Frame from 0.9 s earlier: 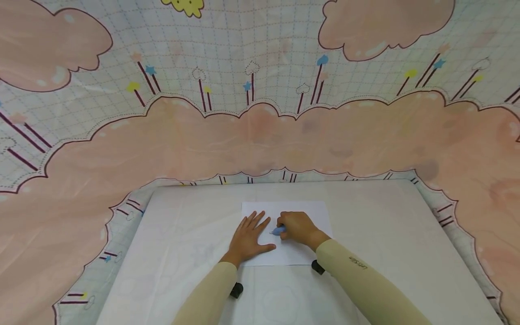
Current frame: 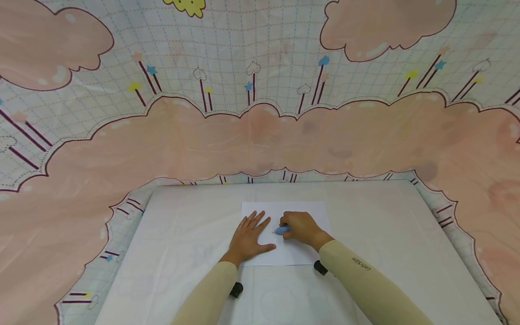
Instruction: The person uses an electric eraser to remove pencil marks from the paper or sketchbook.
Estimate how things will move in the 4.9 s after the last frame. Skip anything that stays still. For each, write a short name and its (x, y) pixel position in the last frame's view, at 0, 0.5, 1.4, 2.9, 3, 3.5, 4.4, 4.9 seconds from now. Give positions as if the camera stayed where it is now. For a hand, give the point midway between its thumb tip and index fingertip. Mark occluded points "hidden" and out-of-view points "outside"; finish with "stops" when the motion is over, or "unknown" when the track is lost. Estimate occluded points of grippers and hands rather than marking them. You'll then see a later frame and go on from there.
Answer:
light blue electric eraser: (284, 230) (280, 230) (278, 231) (294, 232) (295, 232) (300, 231) (307, 230) (313, 230)
right hand: (278, 231) (274, 232) (272, 232) (287, 233) (287, 233) (292, 232) (299, 232) (305, 232)

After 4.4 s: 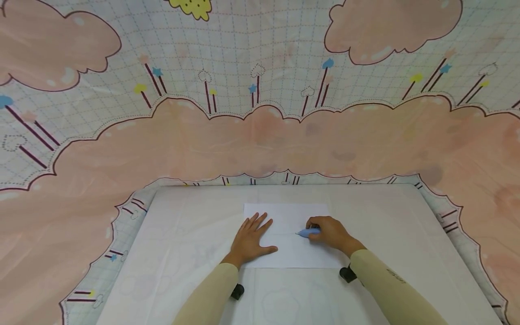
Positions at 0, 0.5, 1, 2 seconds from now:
light blue electric eraser: (310, 232) (315, 232) (328, 233) hidden
right hand: (302, 234) (307, 234) (320, 233) unknown

